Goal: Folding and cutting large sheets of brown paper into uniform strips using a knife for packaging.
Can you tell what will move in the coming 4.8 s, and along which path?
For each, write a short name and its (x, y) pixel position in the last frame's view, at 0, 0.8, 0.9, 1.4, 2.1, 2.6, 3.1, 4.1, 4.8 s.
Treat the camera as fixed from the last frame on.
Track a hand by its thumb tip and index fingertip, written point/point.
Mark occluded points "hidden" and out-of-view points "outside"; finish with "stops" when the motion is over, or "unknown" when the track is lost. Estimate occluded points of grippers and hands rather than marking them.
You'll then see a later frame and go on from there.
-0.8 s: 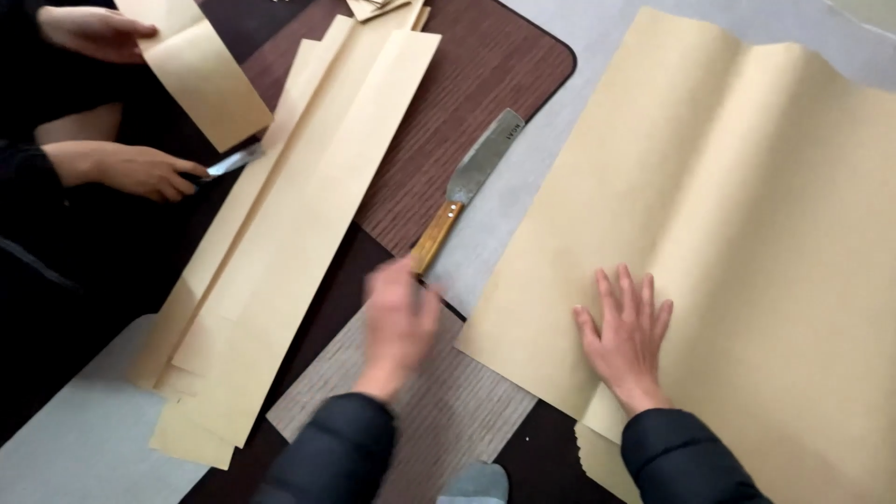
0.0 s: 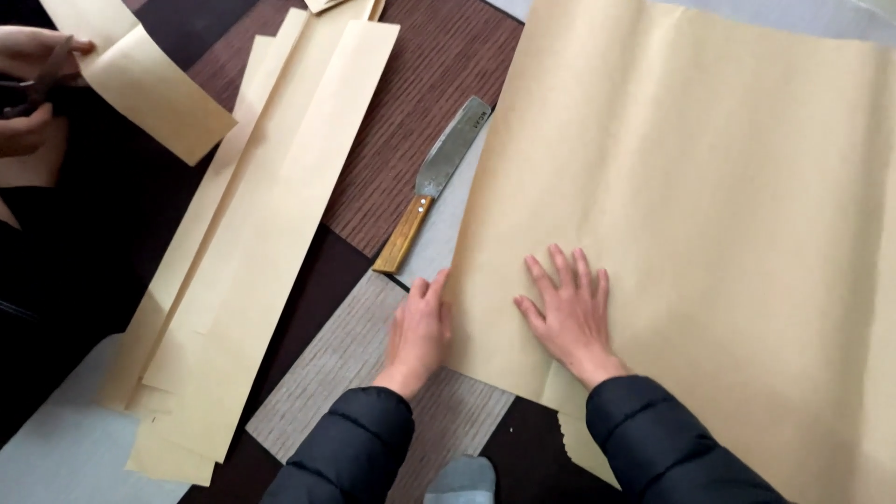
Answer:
large brown paper sheet: (686, 231) (683, 253) (679, 261) (658, 270) (659, 272) (659, 278) (661, 280) (672, 261) (657, 267)
left hand: (444, 307)/(445, 271) (492, 322)/(495, 278) (479, 323)/(488, 277) (469, 339)/(485, 293) (468, 347)/(486, 298) (468, 347)/(487, 301) (468, 345)/(487, 301) (464, 348)/(477, 309) (462, 344)/(476, 308)
right hand: (518, 301)/(528, 262) (518, 271)/(529, 282) (519, 272)/(529, 283) (521, 273)/(539, 287) (527, 277)/(547, 292) (527, 280)/(547, 295) (527, 282)/(546, 295) (499, 295)/(498, 280) (489, 282)/(474, 258)

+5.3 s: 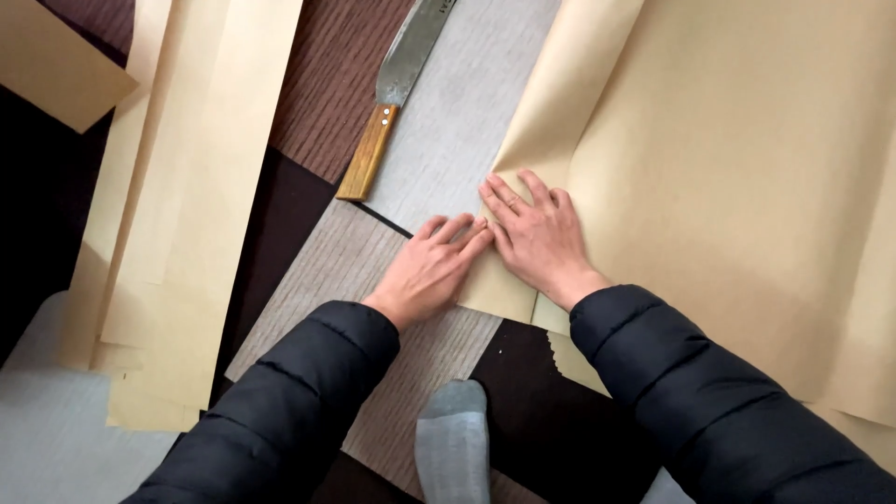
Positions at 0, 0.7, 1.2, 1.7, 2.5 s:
large brown paper sheet: (714, 189) (720, 183) (712, 177) (715, 164) (701, 123)
left hand: (461, 259)/(489, 229) (452, 310)/(458, 296) (466, 279)/(478, 242) (465, 280)/(478, 241) (460, 279)/(472, 235)
right hand: (493, 224)/(478, 187) (483, 236)/(472, 199) (491, 215)/(478, 180) (476, 232)/(474, 193) (519, 69)/(523, 35)

